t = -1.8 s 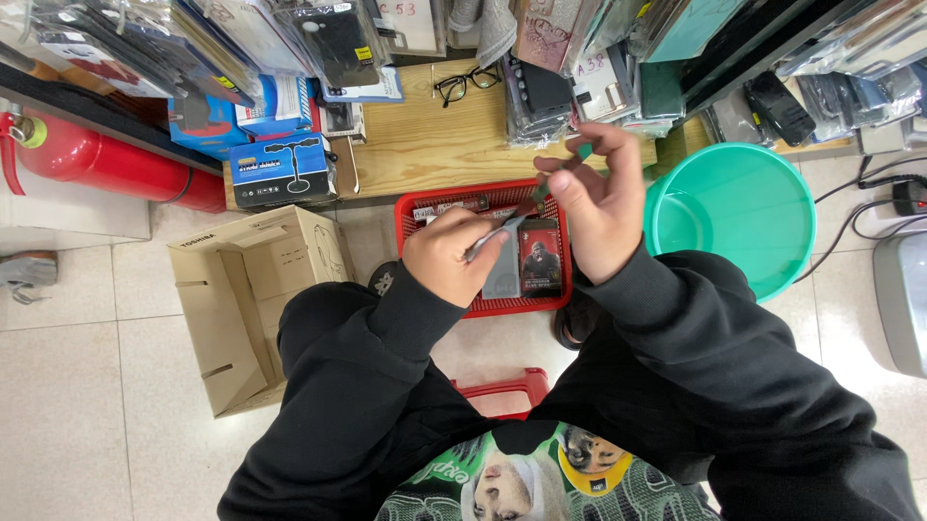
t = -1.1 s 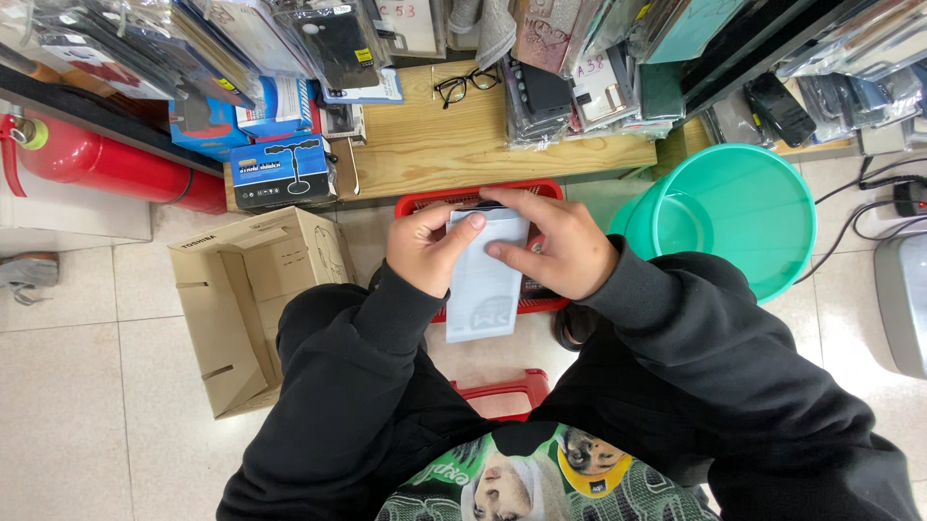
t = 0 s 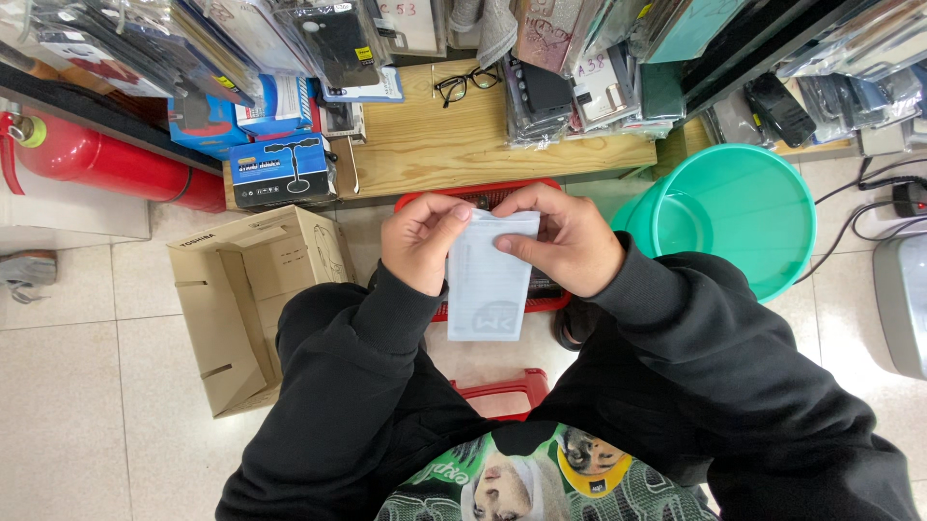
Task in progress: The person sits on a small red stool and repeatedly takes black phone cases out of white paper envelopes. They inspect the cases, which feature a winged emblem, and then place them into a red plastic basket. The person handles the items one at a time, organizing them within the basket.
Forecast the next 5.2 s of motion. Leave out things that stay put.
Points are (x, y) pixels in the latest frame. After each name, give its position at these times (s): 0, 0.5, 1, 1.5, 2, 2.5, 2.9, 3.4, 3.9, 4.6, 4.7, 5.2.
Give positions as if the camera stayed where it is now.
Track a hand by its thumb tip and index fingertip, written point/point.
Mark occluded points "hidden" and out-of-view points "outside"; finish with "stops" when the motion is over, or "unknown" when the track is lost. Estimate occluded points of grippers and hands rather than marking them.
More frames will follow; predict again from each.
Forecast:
white paper envelope: (490, 276) (494, 264) (468, 241) (467, 233) (510, 262) (497, 277) (480, 269) (409, 213) (427, 225) (449, 267) (448, 265) (446, 256)
left hand: (469, 207)/(472, 206) (509, 228)/(497, 227) (456, 198)/(446, 219) (431, 196)/(439, 210) (501, 237)/(485, 242) (491, 220)/(494, 236) (453, 205)/(471, 211) (352, 151)/(379, 165) (385, 156)/(397, 155) (359, 223)/(363, 215) (341, 229)/(355, 216) (342, 184)/(345, 190)
right hand: (498, 243)/(498, 216) (506, 228)/(508, 205) (466, 297)/(458, 277) (466, 304)/(475, 314) (537, 203)/(538, 230) (507, 221)/(512, 231) (505, 222)/(505, 227) (466, 277)/(470, 289) (460, 240)/(452, 242) (466, 282)/(470, 284) (466, 278)/(472, 279) (457, 275)/(468, 274)

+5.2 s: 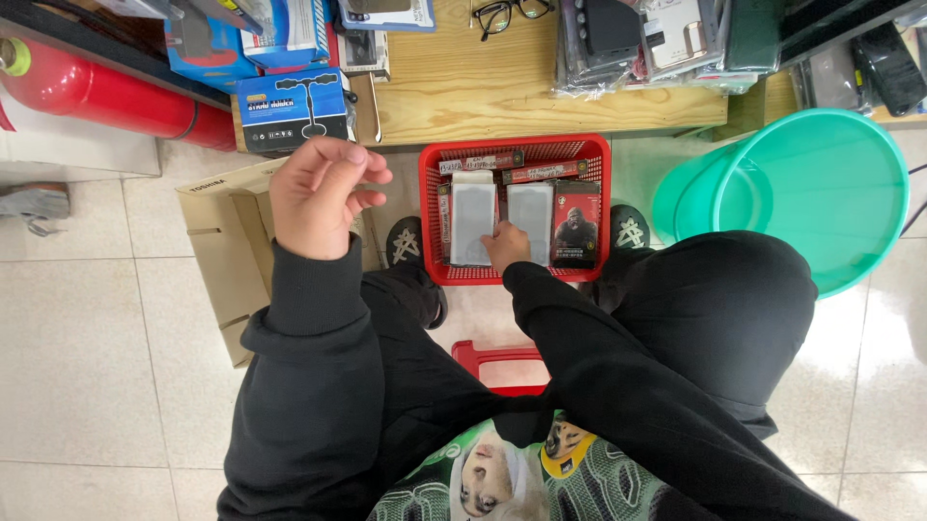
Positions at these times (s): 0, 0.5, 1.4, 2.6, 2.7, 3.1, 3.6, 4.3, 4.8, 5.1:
white paper envelope: (472, 223) (485, 243) stops
white paper envelope: (530, 219) (530, 219) (530, 219) (530, 219) (530, 219) (529, 223) (508, 134) (535, 168) (513, 211) (535, 234)
left hand: (363, 154)/(366, 161) (362, 149)/(383, 205) (453, 155)/(465, 156) (466, 164)/(476, 167) (469, 165)/(479, 166) (479, 171)/(487, 176) (467, 162)/(438, 116) (547, 144)/(566, 67) (528, 185)/(557, 143) (546, 191)/(583, 154)
right hand: (482, 241)/(493, 239) (514, 240)/(543, 224) (509, 245)/(546, 215) (507, 245)/(541, 229) (511, 245)/(541, 233) (526, 245)/(541, 237) (500, 151)/(506, 152) (676, 156)/(658, 206) (583, 335)/(538, 279) (509, 292)/(515, 296)

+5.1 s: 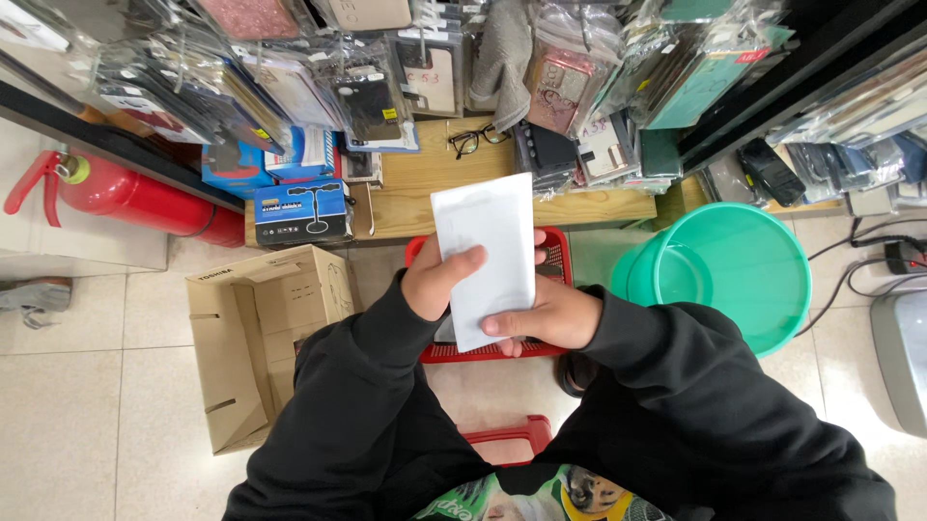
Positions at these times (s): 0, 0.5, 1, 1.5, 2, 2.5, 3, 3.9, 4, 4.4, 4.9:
white paper envelope: (488, 262) (484, 259) (468, 251) (533, 344) (544, 352) (545, 361) (523, 385) (450, 231) (445, 229) (416, 222) (380, 205)
black phone case with winged emblem: hidden (475, 180) (449, 153) (562, 247) (571, 243) (639, 203) (546, 286) (495, 296) (493, 299) (466, 287) (439, 267)
left hand: (498, 243)/(524, 221) (432, 232)/(537, 246) (418, 222)/(508, 215) (503, 281)/(599, 345) (529, 309)/(601, 325) (543, 337)/(600, 320) (500, 264)/(596, 292) (449, 240)/(534, 246) (449, 242)/(526, 249) (429, 227)/(464, 214) (380, 222)/(476, 227)
right hand: (480, 327)/(486, 334) (484, 318)/(486, 326) (514, 279)/(510, 280) (591, 290)/(514, 204) (635, 226)/(538, 190) (760, 128)/(673, 102) (608, 193)/(540, 192) (535, 274)/(504, 201) (532, 281)/(499, 207) (493, 350)/(452, 280) (485, 427)/(430, 367)

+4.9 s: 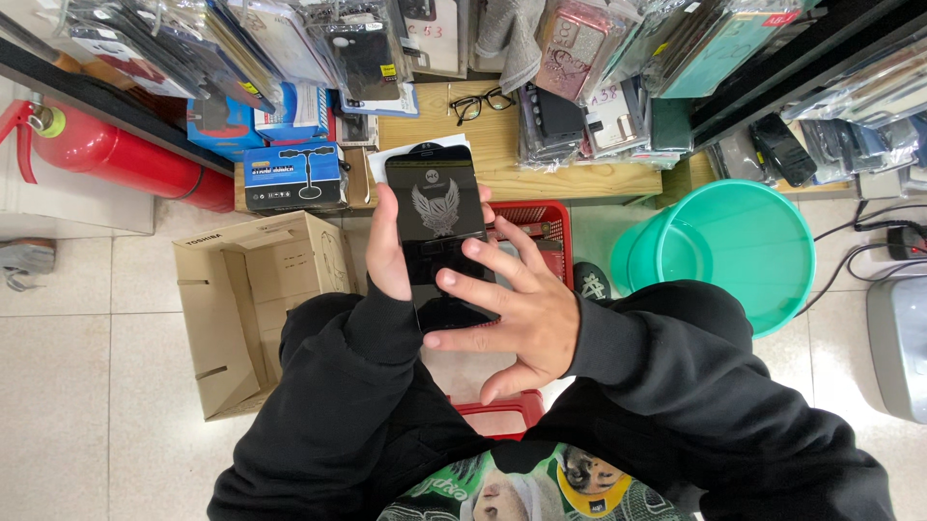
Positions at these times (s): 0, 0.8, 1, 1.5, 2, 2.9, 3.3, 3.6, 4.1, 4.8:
white paper envelope: (380, 166) (455, 218) (418, 193) (429, 200) (442, 207) (461, 220) (474, 223) (438, 209) (422, 201) (343, 168)
black phone case with winged emblem: (442, 236) (497, 294) (468, 268) (474, 272) (486, 279) (492, 288) (499, 290) (484, 275) (479, 262) (419, 224)
left hand: (379, 185)/(482, 194) (456, 239)/(540, 256) (421, 211)/(494, 208) (425, 216)/(501, 203) (439, 222)/(526, 240) (463, 235)/(498, 212) (470, 231)/(528, 213) (441, 227)/(505, 215) (425, 211)/(511, 208) (349, 182)/(431, 158)
right hand: (486, 405)/(430, 342) (555, 260)/(524, 171) (503, 375)/(448, 301) (499, 336)/(447, 272) (537, 274)/(509, 182) (504, 313)/(461, 238) (520, 287)/(486, 206) (532, 264)/(506, 180) (527, 257)/(514, 166) (506, 308)/(464, 227)

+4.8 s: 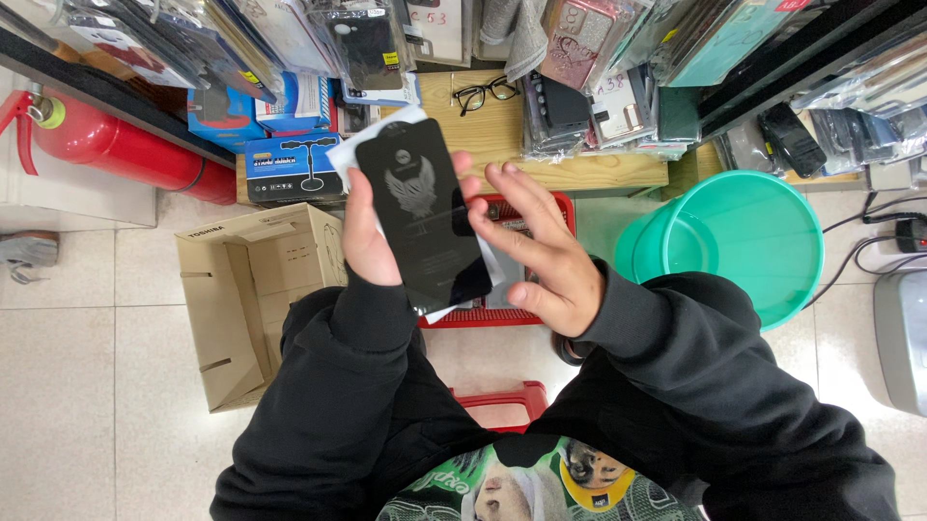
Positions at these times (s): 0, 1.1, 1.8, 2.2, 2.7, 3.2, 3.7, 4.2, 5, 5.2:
white paper envelope: (345, 159) (438, 301) (441, 306) (427, 265) (486, 288) (491, 240) (476, 239) (460, 223) (480, 233) (488, 240)
black phone case with winged emblem: (423, 216) (418, 212) (417, 216) (440, 223) (517, 283) (520, 269) (538, 239) (598, 221) (583, 217) (581, 209)
left hand: (351, 173)/(435, 148) (335, 175)/(369, 123) (339, 180)/(375, 130) (382, 184)/(401, 136) (481, 251)/(519, 186) (530, 271)/(499, 168) (477, 216)/(449, 150) (448, 196)/(445, 232) (476, 196)/(461, 227) (489, 200)/(467, 229)
right hand: (512, 302)/(469, 219) (502, 359)/(456, 295) (512, 360)/(463, 292) (509, 380)/(455, 317) (544, 302)/(490, 241) (539, 252)/(530, 157) (572, 182)/(524, 170) (689, 173)/(575, 131) (663, 151)/(558, 124) (655, 158)/(560, 127)

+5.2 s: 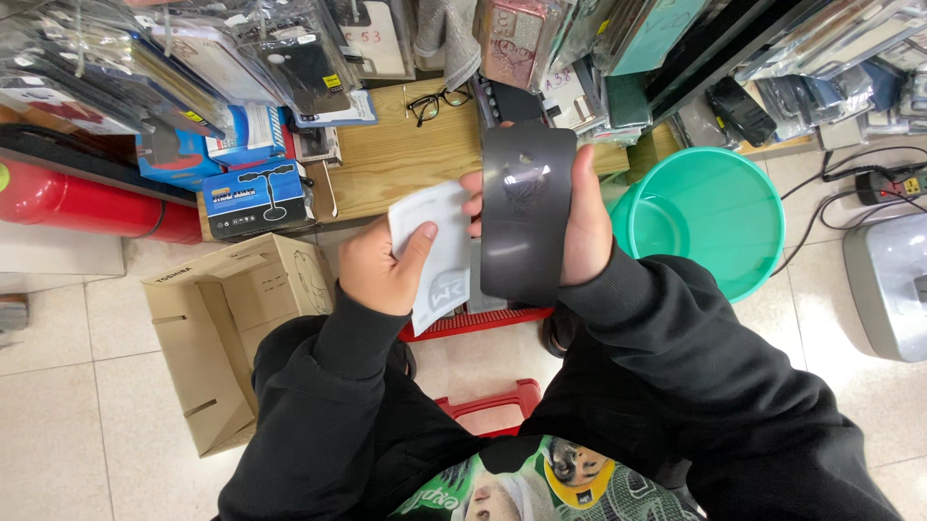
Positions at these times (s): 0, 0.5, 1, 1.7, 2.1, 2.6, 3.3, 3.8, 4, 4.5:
white paper envelope: (439, 255) (448, 244) (455, 282) (443, 251) (447, 259) (453, 286) (464, 290) (463, 273) (416, 241) (416, 231)
black phone case with winged emblem: (526, 213) (511, 233) (529, 209) (532, 178) (511, 195) (457, 213) hidden hidden hidden hidden
left hand: (433, 215)/(417, 246) (448, 240)/(452, 239) (442, 238)/(454, 226) (454, 240)/(457, 237) (458, 243)/(461, 236) (441, 238)/(439, 252) (446, 237)/(445, 233) (467, 245)/(456, 248) (400, 201)/(398, 225) (352, 199)/(365, 209)
right hand: (586, 155)/(495, 135) (546, 199)/(510, 130) (590, 153)/(559, 93) (602, 124)/(584, 105) (553, 152)/(572, 119) (462, 248)/(453, 191) (461, 249)/(456, 224) (475, 233)/(475, 182) (444, 299)/(447, 296) (429, 303)/(438, 321)

